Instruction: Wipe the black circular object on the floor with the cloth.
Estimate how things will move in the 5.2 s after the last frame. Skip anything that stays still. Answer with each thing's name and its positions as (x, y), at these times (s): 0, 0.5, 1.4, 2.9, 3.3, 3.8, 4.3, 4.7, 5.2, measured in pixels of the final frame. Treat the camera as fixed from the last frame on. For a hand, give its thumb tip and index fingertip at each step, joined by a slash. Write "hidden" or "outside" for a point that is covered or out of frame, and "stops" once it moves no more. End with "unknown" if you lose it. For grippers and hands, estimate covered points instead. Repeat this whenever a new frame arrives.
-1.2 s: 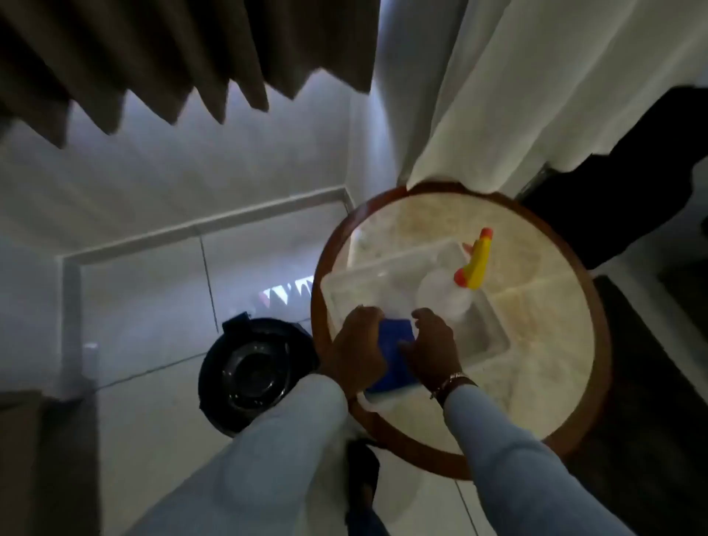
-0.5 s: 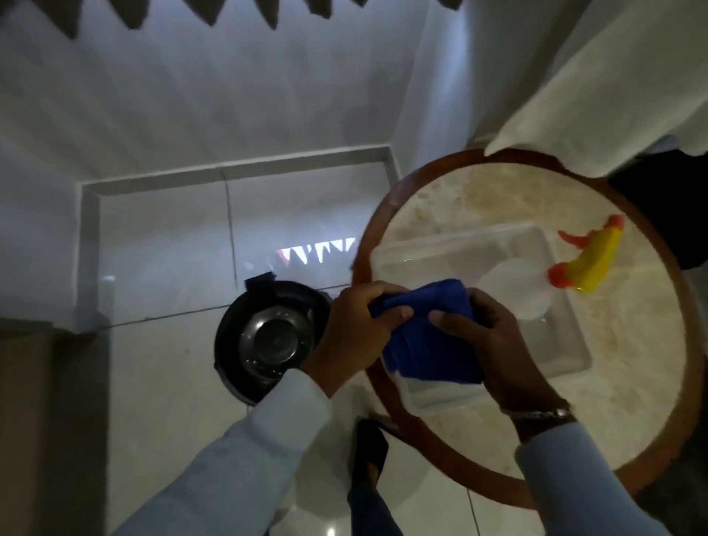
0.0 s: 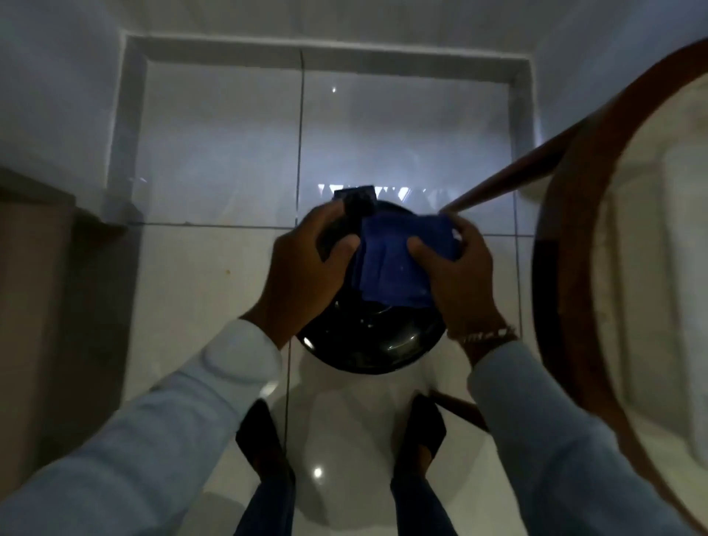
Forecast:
blue cloth: (400, 259) (385, 259) (401, 288) (360, 321) (363, 322) (332, 270) (329, 301) (319, 255) (341, 239)
left hand: (353, 237)/(344, 203) (336, 339)/(322, 243) (339, 339)/(332, 246) (401, 355)/(381, 304) (385, 346)/(391, 311) (368, 302)/(361, 260) (363, 314)/(355, 277) (345, 245)/(332, 215) (374, 238)/(374, 196)
right hand: (410, 242)/(439, 215) (355, 262)/(371, 225) (365, 294)/(391, 262) (402, 252)/(419, 223) (402, 259)/(413, 233) (403, 256)/(416, 230) (404, 256)/(417, 231) (408, 254)/(423, 230) (408, 255)/(425, 231)

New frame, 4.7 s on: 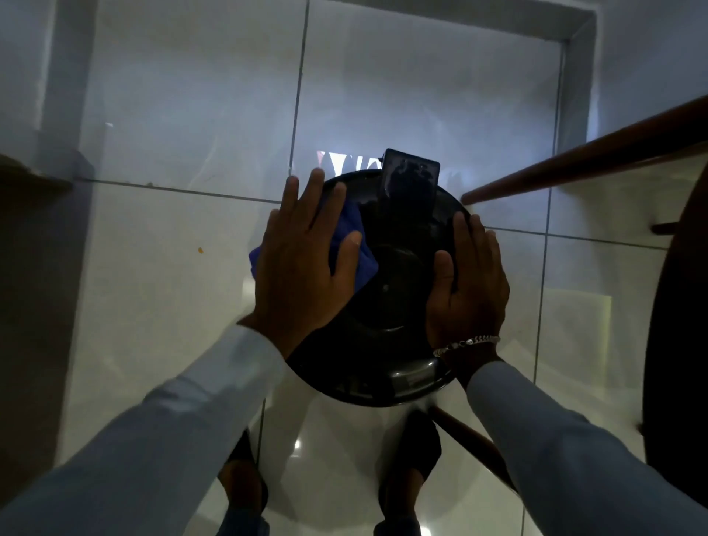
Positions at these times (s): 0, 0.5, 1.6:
blue cloth: (315, 245) (348, 222) (371, 361)
left hand: (355, 234)/(338, 187) (398, 227)/(402, 162) (373, 363)/(328, 315)
right hand: (443, 253)/(465, 218) (442, 254)/(467, 220) (455, 264)/(466, 232)

